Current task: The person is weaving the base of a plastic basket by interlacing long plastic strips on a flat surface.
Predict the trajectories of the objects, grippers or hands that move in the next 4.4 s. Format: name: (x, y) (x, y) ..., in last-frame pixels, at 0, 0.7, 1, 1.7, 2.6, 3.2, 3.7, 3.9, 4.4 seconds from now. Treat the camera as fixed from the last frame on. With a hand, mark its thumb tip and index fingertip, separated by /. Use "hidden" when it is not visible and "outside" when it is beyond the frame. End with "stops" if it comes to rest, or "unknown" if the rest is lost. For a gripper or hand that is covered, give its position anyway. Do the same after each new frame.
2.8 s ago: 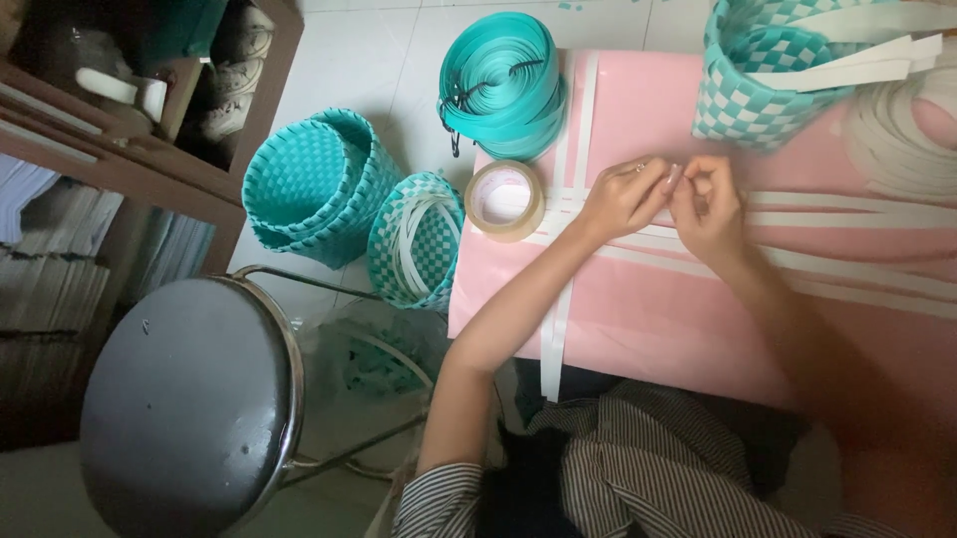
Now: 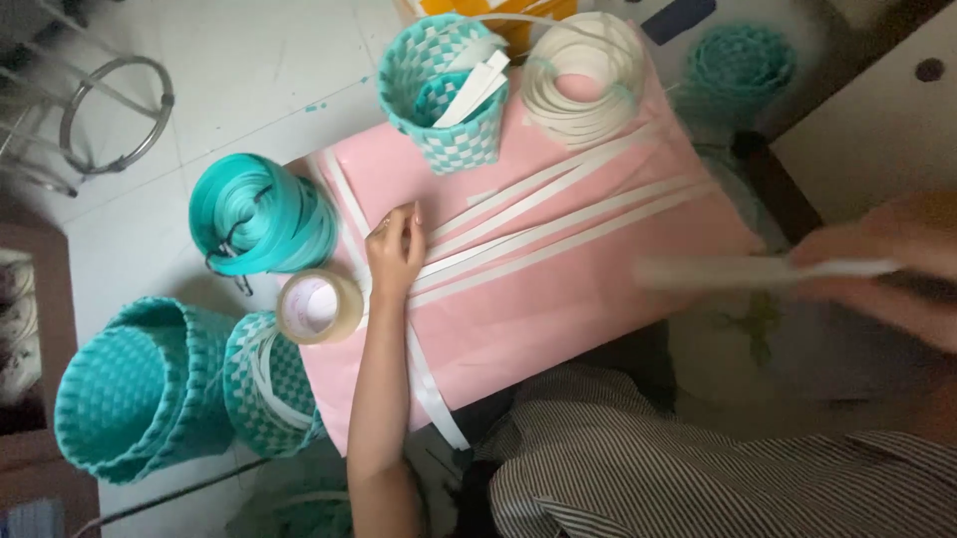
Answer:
white plastic strip: (778, 273) (444, 306) (428, 290) (541, 313) (526, 320) (505, 302) (507, 301) (510, 302) (484, 300)
left hand: (411, 216)/(417, 217) (403, 268)/(419, 246) (429, 269)/(428, 262) (463, 258)/(467, 244) (451, 234)/(455, 235) (410, 220)/(410, 192) (396, 214)/(412, 205) (397, 211)/(415, 202) (412, 215)/(425, 203)
right hand: (820, 299)/(781, 256) (439, 281)/(423, 273) (406, 233)/(389, 165) (526, 260)/(520, 266) (496, 274)/(491, 274) (480, 258)/(483, 264) (483, 260)/(488, 268) (484, 258)/(489, 263) (448, 254)/(456, 259)

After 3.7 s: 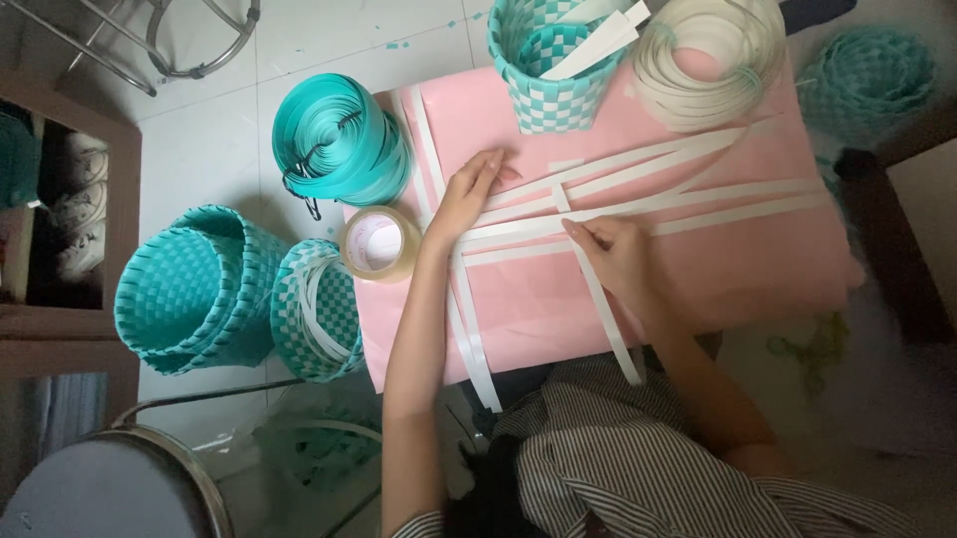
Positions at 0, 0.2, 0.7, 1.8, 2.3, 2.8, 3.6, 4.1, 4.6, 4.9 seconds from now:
white plastic strip: (589, 276) (590, 278) (562, 270) (498, 260) (486, 244) (474, 242) (460, 245) stops
left hand: (498, 161)/(514, 155) (499, 157)/(518, 152) (514, 165)/(529, 156) (418, 166)/(403, 140) (439, 354)/(437, 337) (443, 338)/(440, 318) (483, 342)/(449, 299) (477, 341)/(446, 298) (484, 335)/(448, 294) (484, 336)/(449, 296)
right hand: (574, 228)/(576, 238) (574, 226)/(577, 233) (538, 215)/(543, 222) (512, 284)/(499, 268) (516, 333)/(508, 304) (486, 326)/(484, 286) (478, 320)/(469, 282) (492, 253)/(482, 217) (446, 234)/(443, 194) (445, 234)/(439, 191)

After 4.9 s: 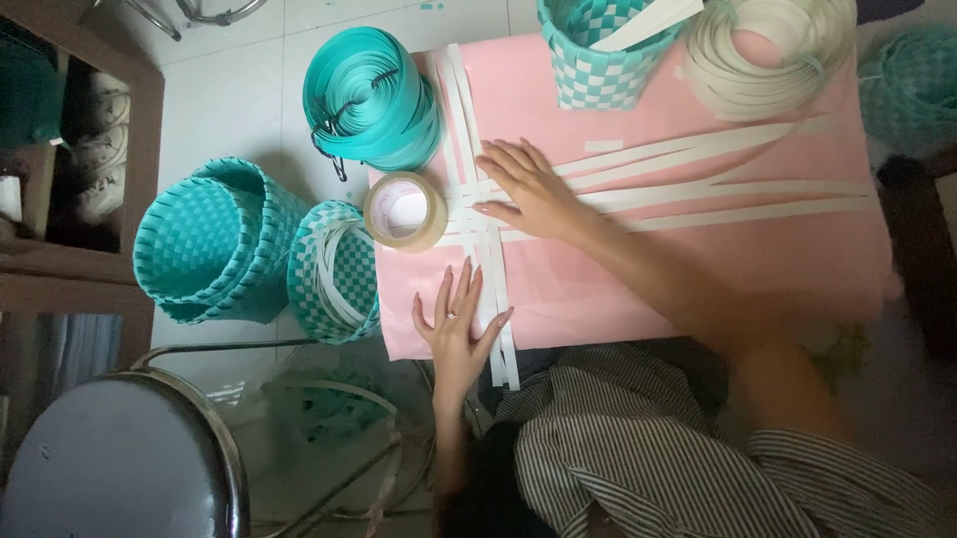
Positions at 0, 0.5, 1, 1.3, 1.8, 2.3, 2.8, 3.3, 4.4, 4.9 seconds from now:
right hand: (478, 207)/(476, 162) (464, 189)/(451, 174) (462, 188)/(451, 175) (463, 186)/(454, 173) (467, 168)/(460, 153) (549, 230)/(537, 184) (543, 215)/(530, 178) (507, 238)/(495, 176) (492, 234)/(483, 185) (491, 229)/(482, 187)

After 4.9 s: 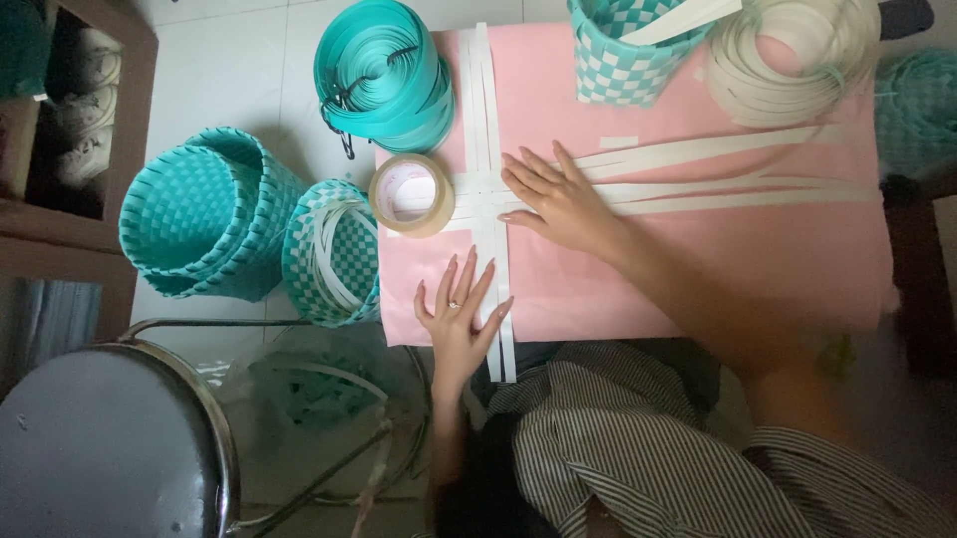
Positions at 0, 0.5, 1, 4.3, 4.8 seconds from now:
white plastic strip: hidden hidden hidden (937, 436) (785, 405)
bunch of white plastic strips: (680, 18) (680, 18) hidden (577, 44) (431, 92)
left hand: (511, 304)/(495, 265) (514, 304)/(499, 265) (515, 304)/(501, 266) (548, 87)/(544, 53) outside
right hand: (504, 218)/(498, 173) (507, 212)/(499, 171) (513, 204)/(507, 165) outside/(955, 240) (811, 222)/(798, 247)

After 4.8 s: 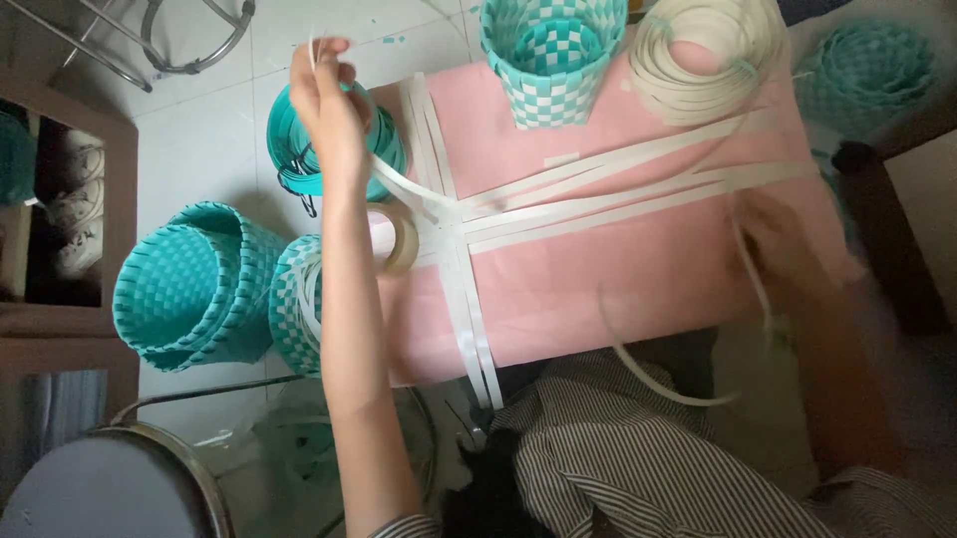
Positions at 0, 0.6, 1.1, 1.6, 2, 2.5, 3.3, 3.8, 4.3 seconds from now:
white plastic strip: (748, 381) (713, 375) (711, 366) (710, 361) (707, 349) (702, 354) (684, 291) (582, 257) (625, 316)
bunch of white plastic strips: (359, 142) (490, 91) (513, 57) (331, 60) (136, 187) (88, 221) (526, 123) (522, 179) (464, 194)
left hand: (327, 52)/(350, 49) outside outside outside (124, 183)/(125, 179) (79, 230)/(40, 196) (514, 142)/(471, 171) (438, 134)/(477, 165) (343, 130)/(383, 164)
right hand: (738, 202)/(731, 227) (753, 199)/(739, 236) (753, 203)/(738, 223) (750, 200)/(737, 220) (744, 202)/(733, 218) (742, 204)/(732, 224) (649, 163)/(647, 139) (535, 210)/(539, 136) (539, 240)/(523, 204)

